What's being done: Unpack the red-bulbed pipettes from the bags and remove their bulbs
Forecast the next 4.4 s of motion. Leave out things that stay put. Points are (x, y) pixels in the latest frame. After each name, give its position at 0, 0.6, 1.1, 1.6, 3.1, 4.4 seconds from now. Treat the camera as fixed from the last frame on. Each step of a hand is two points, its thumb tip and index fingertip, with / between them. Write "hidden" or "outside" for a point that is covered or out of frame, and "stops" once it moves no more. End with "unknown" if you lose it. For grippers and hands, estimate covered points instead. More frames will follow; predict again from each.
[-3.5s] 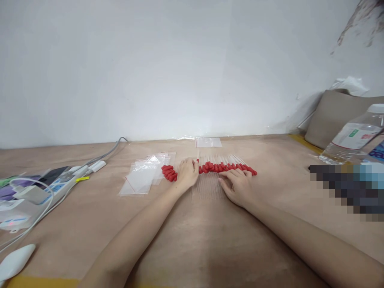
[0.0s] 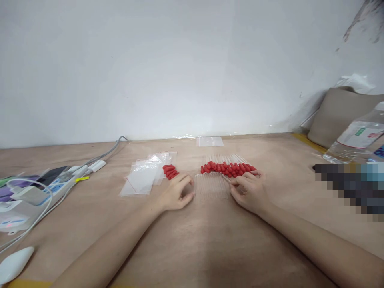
clear glass pipette: hidden (201, 160) (201, 160) (196, 162) (224, 186) hidden
red rubber pipette bulb: (202, 170) (202, 170) (202, 170) (192, 166) (179, 186) (182, 177)
left hand: (192, 190)/(192, 187) (194, 191)/(193, 191) (189, 188)/(192, 188) (193, 165)/(188, 168) (182, 188)/(182, 194) (181, 183)/(184, 184)
right hand: (234, 183)/(235, 188) (223, 197)/(221, 185) (218, 198)/(214, 184) (220, 194)/(217, 181) (226, 188)/(223, 188) (220, 194)/(217, 185)

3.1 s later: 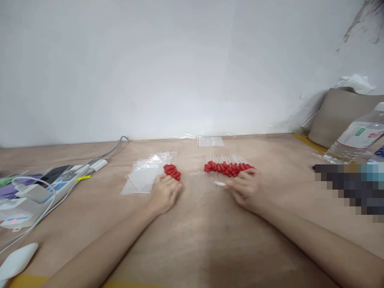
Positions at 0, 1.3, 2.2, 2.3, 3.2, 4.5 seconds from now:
red rubber pipette bulb: (179, 185) (182, 176) hidden hidden hidden hidden
clear glass pipette: hidden hidden (210, 159) (209, 160) (196, 190) (187, 176)
red rubber pipette bulb: hidden hidden (209, 166) (208, 167) (207, 193) (230, 178)
left hand: (182, 188)/(182, 193) (182, 182)/(184, 183) (182, 182)/(183, 179) (182, 182)/(183, 179) (197, 189)/(199, 188) (182, 186)/(190, 176)
right hand: (226, 187)/(223, 188) (220, 193)/(216, 184) (214, 170)/(209, 165) (211, 169)/(207, 166) (221, 202)/(210, 199) (232, 179)/(228, 177)

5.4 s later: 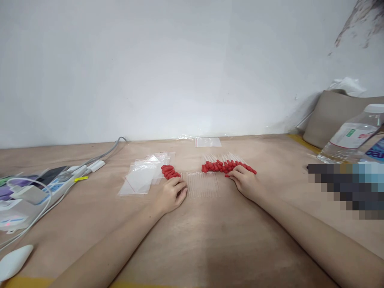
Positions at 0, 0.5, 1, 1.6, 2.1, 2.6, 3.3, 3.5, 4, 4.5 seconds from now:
red rubber pipette bulb: (228, 175) (231, 175) (243, 173) hidden hidden hidden hidden hidden hidden hidden
clear glass pipette: hidden hidden (207, 158) (205, 184) (206, 189) (206, 195) (222, 174) (223, 177) (219, 185) (217, 187)
red rubber pipette bulb: hidden hidden (207, 164) (189, 184) (194, 189) (196, 195) (169, 165) (167, 166) (171, 169) (171, 168)
left hand: (185, 189)/(188, 187) (190, 181)/(191, 180) (212, 161)/(206, 166) (186, 187)/(185, 186) (198, 193)/(198, 186) (198, 196)/(198, 196) (166, 170)/(171, 163) (168, 167)/(171, 162) (172, 169)/(175, 169) (169, 169)/(172, 169)
right hand: (232, 174)/(228, 176) (235, 175)/(231, 174) (242, 168)/(241, 166) (214, 191)/(210, 176) (208, 191)/(205, 189) (209, 196)/(207, 195) (230, 180)/(223, 174) (229, 180)/(226, 179) (221, 185)/(220, 184) (217, 190)/(217, 185)

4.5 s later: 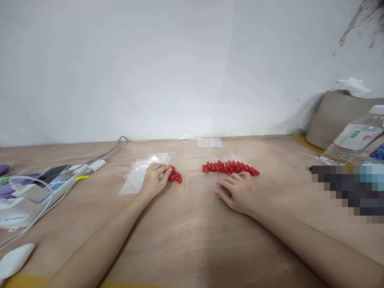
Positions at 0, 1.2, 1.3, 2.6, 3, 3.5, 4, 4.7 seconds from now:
clear glass pipette: hidden (211, 171) (214, 173) (200, 195) (201, 195) (183, 174) (186, 176) (190, 184)
red rubber pipette bulb: hidden (202, 185) (206, 187) (208, 195) (209, 194) (229, 174) (233, 175) (232, 177)
left hand: (170, 169)/(172, 169) (201, 189)/(197, 189) (205, 192)/(200, 192) (202, 194)/(201, 196) (200, 193)/(198, 202) (181, 181)/(188, 174) (182, 181)/(186, 182) (193, 179)/(192, 176)
right hand: (218, 190)/(219, 186) (214, 186)/(213, 189) (210, 188)/(209, 189) (214, 193)/(208, 195) (218, 195)/(206, 196) (232, 176)/(226, 173) (240, 176)/(238, 175) (234, 178)/(237, 175)

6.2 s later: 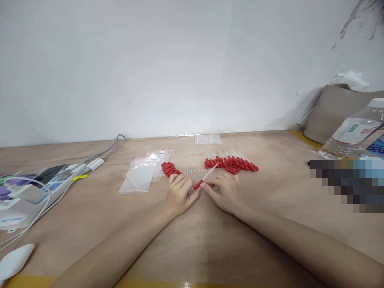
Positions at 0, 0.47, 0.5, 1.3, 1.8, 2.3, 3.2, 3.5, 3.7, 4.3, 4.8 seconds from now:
clear glass pipette: (210, 172) (199, 178) (199, 179) (199, 189) (200, 190) (183, 173) (184, 182) hidden hidden hidden hidden
red rubber pipette bulb: (199, 185) (212, 183) (212, 184) (207, 188) (210, 189) (232, 167) (231, 172) hidden hidden hidden hidden
clear glass pipette: hidden hidden hidden hidden hidden hidden hidden hidden (217, 153) (213, 148) (204, 189)
red rubber pipette bulb: hidden hidden hidden hidden hidden hidden hidden hidden (226, 155) (226, 155) (215, 189)
left hand: (199, 188)/(194, 190) (197, 185)/(203, 179) (197, 185)/(203, 180) (197, 189)/(197, 190) (196, 189)/(194, 195) (181, 177)/(186, 171) (193, 194)/(195, 181) (190, 195)/(194, 183) (190, 195)/(193, 182) (184, 183)/(187, 171) (204, 190)/(207, 187)
right hand: (205, 184)/(208, 188) (211, 184)/(210, 186) (210, 184)/(210, 186) (210, 187)/(207, 188) (218, 186)/(212, 187) (235, 169)/(231, 164) (230, 175)/(231, 172) (229, 162)/(229, 163) (221, 153)/(223, 157) (219, 154)/(219, 158) (213, 191)/(212, 189)

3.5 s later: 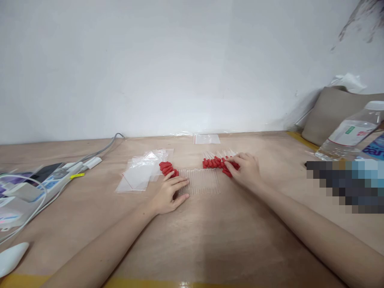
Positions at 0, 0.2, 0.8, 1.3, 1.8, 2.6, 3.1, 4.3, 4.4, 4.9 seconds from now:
clear glass pipette: hidden (215, 153) (211, 148) (201, 189) (199, 191) (185, 176) (180, 172) (179, 182) (179, 182) hidden
red rubber pipette bulb: hidden (224, 155) (224, 155) (212, 189) (209, 192) (230, 171) (230, 167) hidden hidden hidden
clear glass pipette: hidden hidden hidden hidden hidden hidden hidden (226, 154) (226, 154) (218, 144)
left hand: (187, 195)/(191, 183) (187, 195)/(191, 182) (181, 183)/(184, 171) (201, 190)/(204, 187) (199, 191)/(200, 192) (182, 181)/(185, 181) (177, 178)/(181, 177) (176, 181)/(183, 177) (177, 181)/(183, 178) (178, 181)/(184, 174)
right hand: (227, 162)/(226, 163) (219, 153)/(221, 157) (217, 154)/(217, 158) (210, 190)/(209, 188) (209, 191)/(211, 192) (231, 172)/(230, 169) (233, 168)/(229, 166) (227, 156)/(229, 162) (228, 156)/(230, 161) (227, 149)/(230, 159)

